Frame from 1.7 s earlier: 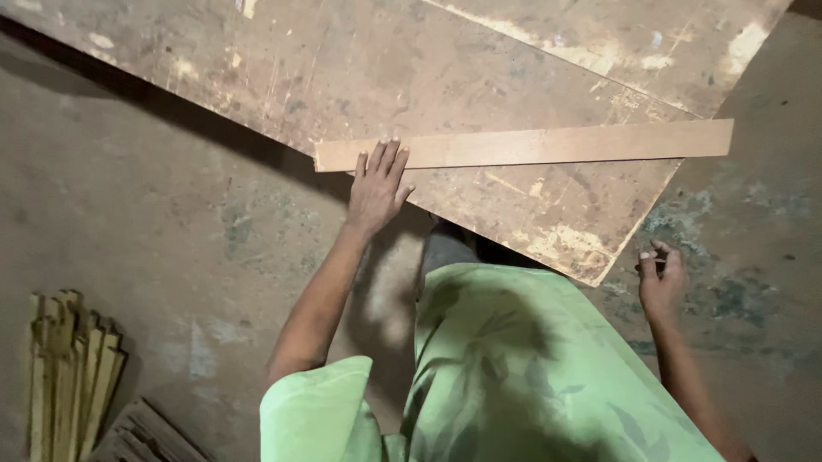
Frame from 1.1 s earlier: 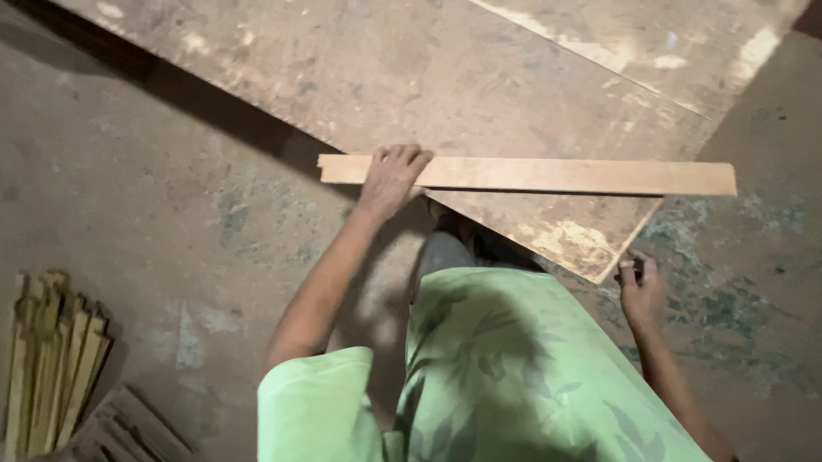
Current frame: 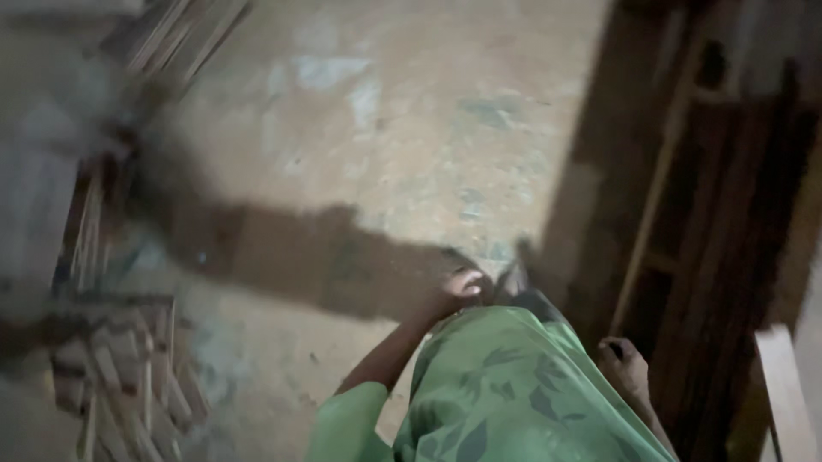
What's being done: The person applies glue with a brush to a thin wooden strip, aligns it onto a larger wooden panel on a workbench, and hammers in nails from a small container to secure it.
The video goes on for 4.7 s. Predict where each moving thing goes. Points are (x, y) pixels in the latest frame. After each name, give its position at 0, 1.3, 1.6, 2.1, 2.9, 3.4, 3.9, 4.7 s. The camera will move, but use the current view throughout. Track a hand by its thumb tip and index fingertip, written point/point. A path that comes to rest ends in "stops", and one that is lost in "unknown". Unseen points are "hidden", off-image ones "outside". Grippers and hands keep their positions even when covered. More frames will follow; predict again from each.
plywood panel: hidden hidden hidden hidden (668, 107) (668, 107) (663, 89) (649, 114)
left hand: (479, 291)/(485, 277) (435, 294)/(427, 294) (392, 247)/(387, 239) (386, 198)/(386, 193) (496, 98)/(492, 98) (508, 106)/(504, 107) (525, 94)/(521, 94) (529, 90)/(527, 89)
right hand: (600, 344)/(601, 340) (526, 215)/(529, 213) (522, 242)/(524, 239) (476, 234)/(480, 232) (641, 135)/(655, 131) (693, 103)/(719, 93) (688, 99)/(712, 92) (672, 113)/(674, 111)

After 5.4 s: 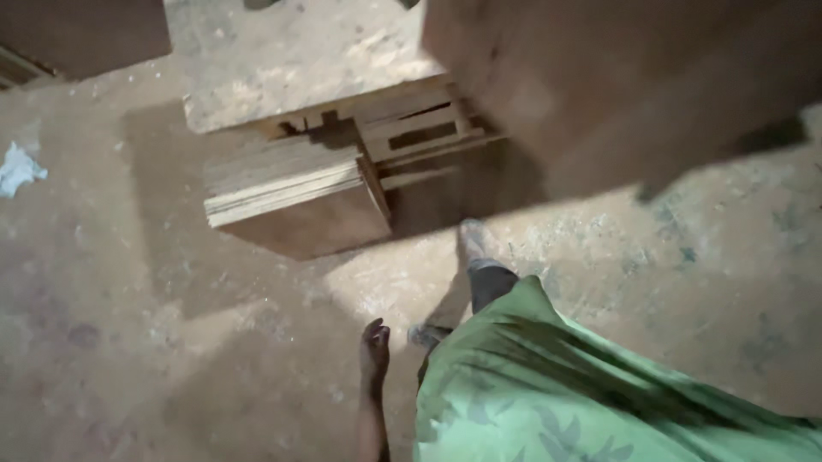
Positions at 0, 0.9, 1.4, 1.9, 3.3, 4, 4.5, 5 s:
plywood panel: (616, 83) outside (584, 3) (549, 17) outside outside (366, 54) (347, 49)
left hand: (387, 320)/(381, 311) (416, 69)/(386, 53) (396, 34)/(376, 3) (429, 87)/(423, 85) (433, 121)/(407, 104) (424, 81)/(406, 87) (368, 130)/(342, 139) (354, 125)/(329, 134)
right hand: (536, 174)/(551, 117) (566, 21)/outside (478, 52)/(483, 32) (681, 83)/(693, 77) outside (582, 1)/outside (540, 108)/(529, 75) (535, 109)/(519, 83)

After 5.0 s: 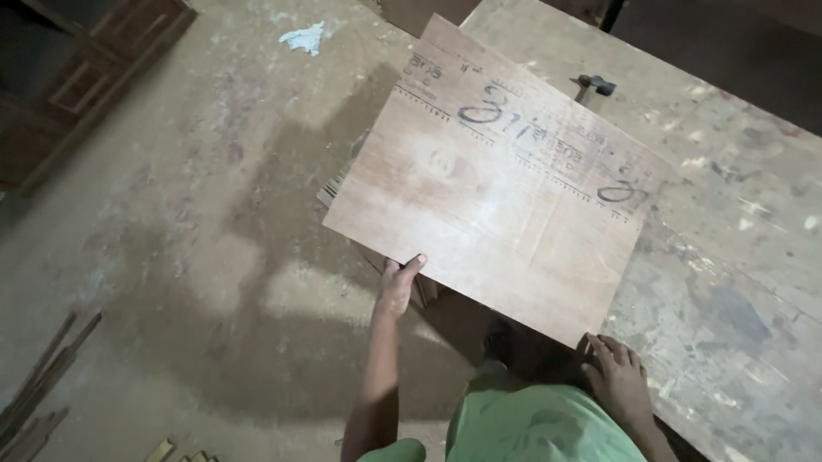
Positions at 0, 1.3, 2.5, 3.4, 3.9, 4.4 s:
plywood panel: (495, 186) (745, 287) (668, 285) (692, 327) (658, 312) (641, 225)
left hand: (424, 256)/(412, 239) (751, 422)/outside (506, 284)/(497, 249) (528, 308)/(521, 278) (531, 304)/(526, 276) (619, 377)/(631, 353)
right hand: (587, 370)/(593, 337) outside outside outside outside outside

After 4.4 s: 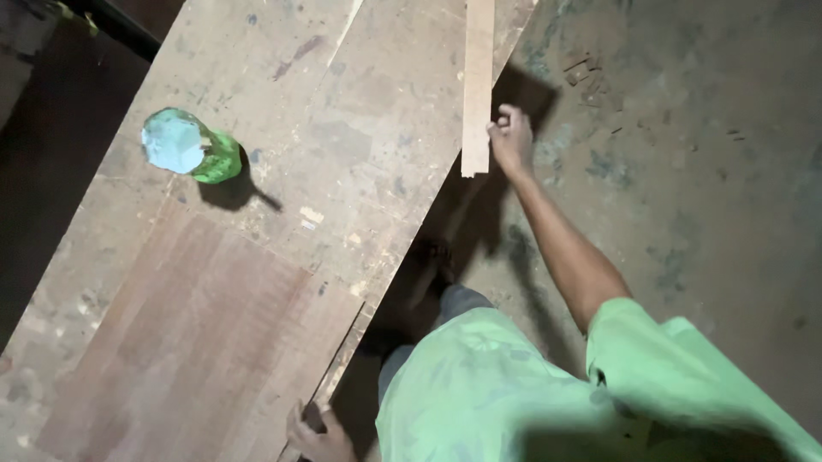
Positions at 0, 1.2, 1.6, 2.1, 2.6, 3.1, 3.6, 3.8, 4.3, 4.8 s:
thin wooden strip: (479, 71) (367, 281) (338, 319) (300, 329) (299, 356) (265, 417) (251, 457) (262, 454) (282, 440) (282, 443)
glue brush stick: (202, 144) (202, 144) (202, 144) (202, 144) (202, 144) (202, 144) (202, 144) (158, 176) (174, 170) (193, 188)
left hand: (326, 407)/(300, 407) (339, 377)/(312, 350) (299, 413)/(283, 387) (255, 435)/(223, 416) (267, 438)/(214, 430) outside outside outside outside outside
right hand: (489, 121)/(502, 102) (376, 325)/(376, 319) (376, 298)/(353, 279) (338, 305)/(302, 293) (301, 342)/(307, 327) (295, 387)/(266, 379) (193, 292)/(169, 288) (202, 200)/(175, 190) (182, 150)/(187, 148) (197, 169)/(204, 162)

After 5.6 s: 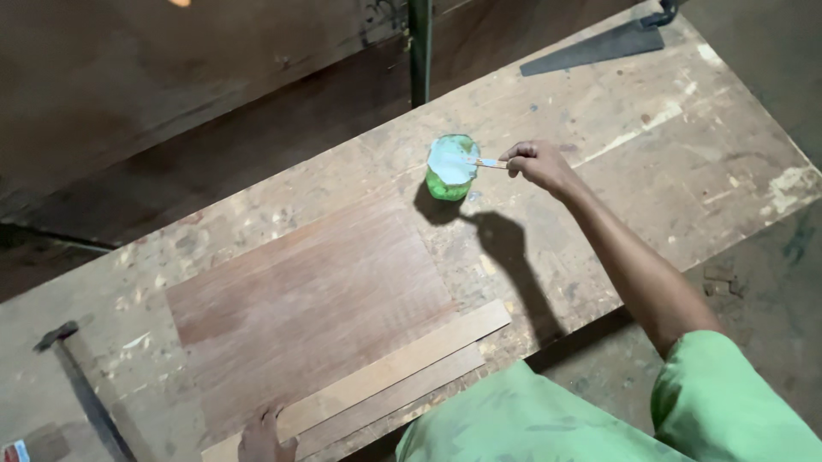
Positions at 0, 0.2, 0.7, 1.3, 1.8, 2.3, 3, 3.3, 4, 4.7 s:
thin wooden strip: (363, 382) (367, 375) (415, 345) (421, 293) (405, 310) (393, 319) (405, 311) (403, 304) (389, 325) (373, 335)
glue brush stick: (491, 163) (501, 167) (421, 233) (291, 379) (329, 369) (330, 371) (324, 371) (349, 349) (438, 304) (485, 275)
left hand: (297, 438)/(280, 400) (298, 428)/(282, 392) (339, 418)/(308, 385) outside (301, 414)/(268, 379) (276, 423)/(261, 390) (292, 413)/(275, 380) (281, 420)/(265, 386) (252, 434)/(244, 399) (226, 448)/(219, 411)
right hand: (514, 166)/(505, 164) (520, 168)/(509, 163) (499, 231)/(491, 223) (386, 357)/(381, 350) (385, 370)/(379, 361) (381, 372)/(376, 362) (399, 361)/(394, 348) (421, 349)/(412, 333) (483, 321)/(479, 306) (512, 306)/(511, 292)

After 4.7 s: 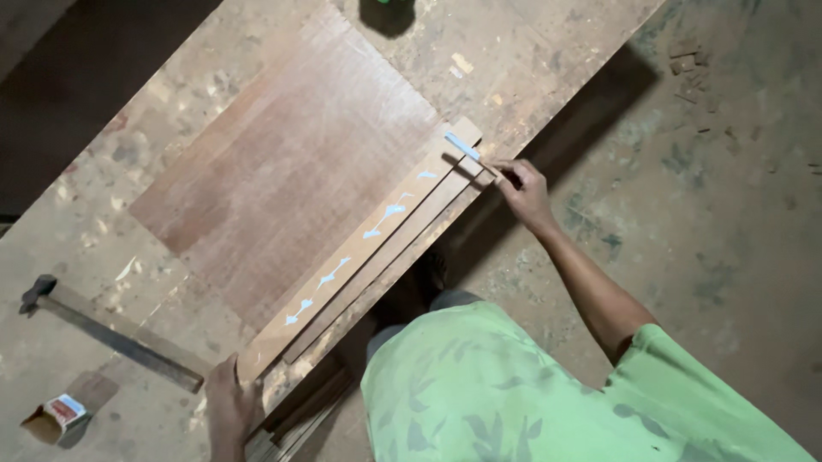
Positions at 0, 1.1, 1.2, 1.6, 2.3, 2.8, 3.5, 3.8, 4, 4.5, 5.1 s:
glue brush stick: (473, 154) (469, 181) (482, 167) (476, 164) (487, 154) (487, 157) (487, 144) (484, 158) (466, 188) (478, 175) (467, 184)
left hand: (259, 383)/(238, 356) (234, 414)/(218, 380) (238, 413)/(221, 379) (245, 409)/(230, 377) (244, 409)/(228, 376) (262, 393)/(241, 367) (265, 394)/(243, 368) stops
right hand: (498, 178)/(494, 164) (490, 213)/(485, 193) (506, 200)/(499, 181) (499, 187)/(491, 178) (509, 178)/(502, 164) (514, 185)/(503, 169) (506, 171)/(503, 158) (507, 186)/(504, 168) (499, 217)/(483, 196) (504, 200)/(491, 185) (489, 207)/(479, 188)

